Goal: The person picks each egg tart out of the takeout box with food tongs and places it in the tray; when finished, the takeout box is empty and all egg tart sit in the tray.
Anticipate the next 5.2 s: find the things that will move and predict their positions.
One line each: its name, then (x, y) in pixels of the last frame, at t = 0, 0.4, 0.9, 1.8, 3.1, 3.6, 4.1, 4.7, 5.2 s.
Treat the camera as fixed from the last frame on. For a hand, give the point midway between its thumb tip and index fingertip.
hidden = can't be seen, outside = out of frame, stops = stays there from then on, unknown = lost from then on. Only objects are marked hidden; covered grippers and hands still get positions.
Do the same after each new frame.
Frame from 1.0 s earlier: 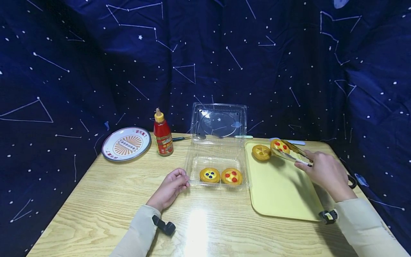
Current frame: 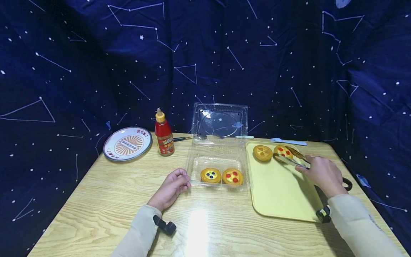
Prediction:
metal food tongs: (304, 162) (304, 163) (304, 161) (273, 163) (248, 167) (245, 169) (241, 170) (238, 170) (242, 168)
right hand: (303, 161) (305, 163) (304, 160) (272, 160) (244, 167) (241, 170) (238, 171) (234, 171) (237, 169)

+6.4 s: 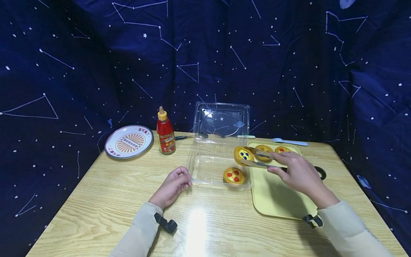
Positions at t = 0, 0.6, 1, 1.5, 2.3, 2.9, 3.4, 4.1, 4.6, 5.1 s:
metal food tongs: (276, 162) (293, 164) (298, 170) (297, 174) (298, 171) (278, 168) (264, 168) (259, 171) (254, 173) (253, 173)
egg tart with blueberries: (244, 156) (261, 155) (268, 161) (266, 168) stops
right hand: (272, 161) (290, 163) (295, 169) (295, 173) (294, 170) (274, 167) (260, 168) (255, 172) (250, 174) (249, 174)

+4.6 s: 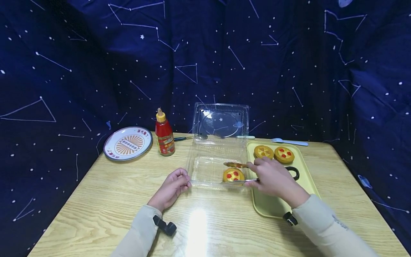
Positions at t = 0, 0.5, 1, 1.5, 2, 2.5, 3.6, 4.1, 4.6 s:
metal food tongs: (254, 173) (253, 174) (252, 173) (258, 167) (273, 163) (295, 167) (311, 178) stops
egg tart with red berries: (233, 176) (233, 176) (233, 175) (237, 166) (252, 160) (275, 162) (292, 170) stops
right hand: (249, 175) (248, 175) (247, 175) (254, 167) (272, 162) (294, 165) (311, 175) stops

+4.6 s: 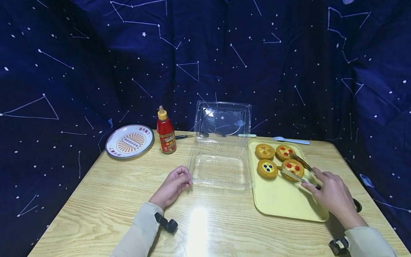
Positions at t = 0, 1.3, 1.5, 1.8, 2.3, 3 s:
metal food tongs: (310, 177) (331, 176) (334, 177) (339, 180) (340, 183) (336, 183)
right hand: (311, 176) (330, 170) (331, 172) (340, 169) (342, 171) (340, 177)

